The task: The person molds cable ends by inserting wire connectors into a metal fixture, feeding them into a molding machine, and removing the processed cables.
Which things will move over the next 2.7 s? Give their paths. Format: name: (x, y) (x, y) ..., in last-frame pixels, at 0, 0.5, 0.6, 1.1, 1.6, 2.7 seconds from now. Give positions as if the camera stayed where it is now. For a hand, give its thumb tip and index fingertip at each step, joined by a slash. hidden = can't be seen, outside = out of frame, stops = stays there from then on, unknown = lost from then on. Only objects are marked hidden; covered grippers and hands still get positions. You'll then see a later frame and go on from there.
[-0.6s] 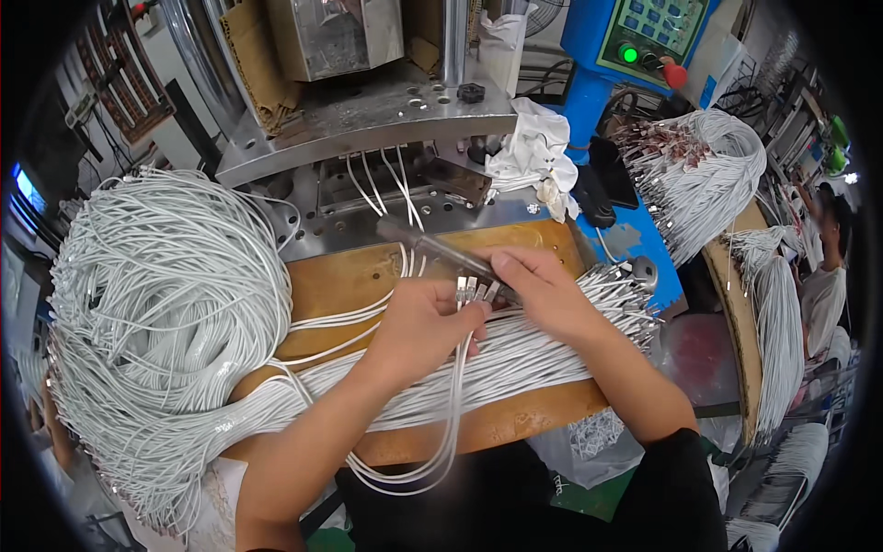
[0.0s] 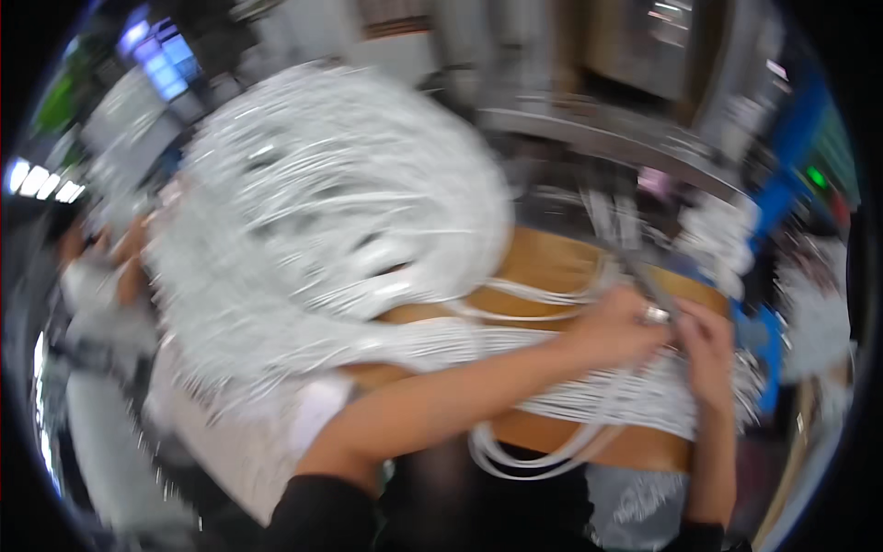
metal fixture bar: (654, 293) (676, 270) (680, 271) (677, 272) (649, 290) (666, 336)
small bunch of white cables: (573, 450) (599, 434) (602, 433) (593, 440) (565, 439) (579, 454)
left hand: (664, 332)/(652, 351) (661, 314)/(671, 295) (662, 316)/(670, 272) (662, 308)/(668, 306) (634, 307)/(633, 325) (612, 215)/(616, 225)
right hand: (679, 325)/(672, 309) (690, 312)/(692, 302) (685, 312)/(688, 299) (683, 312)/(683, 294) (663, 328)/(666, 307) (628, 166)/(635, 151)

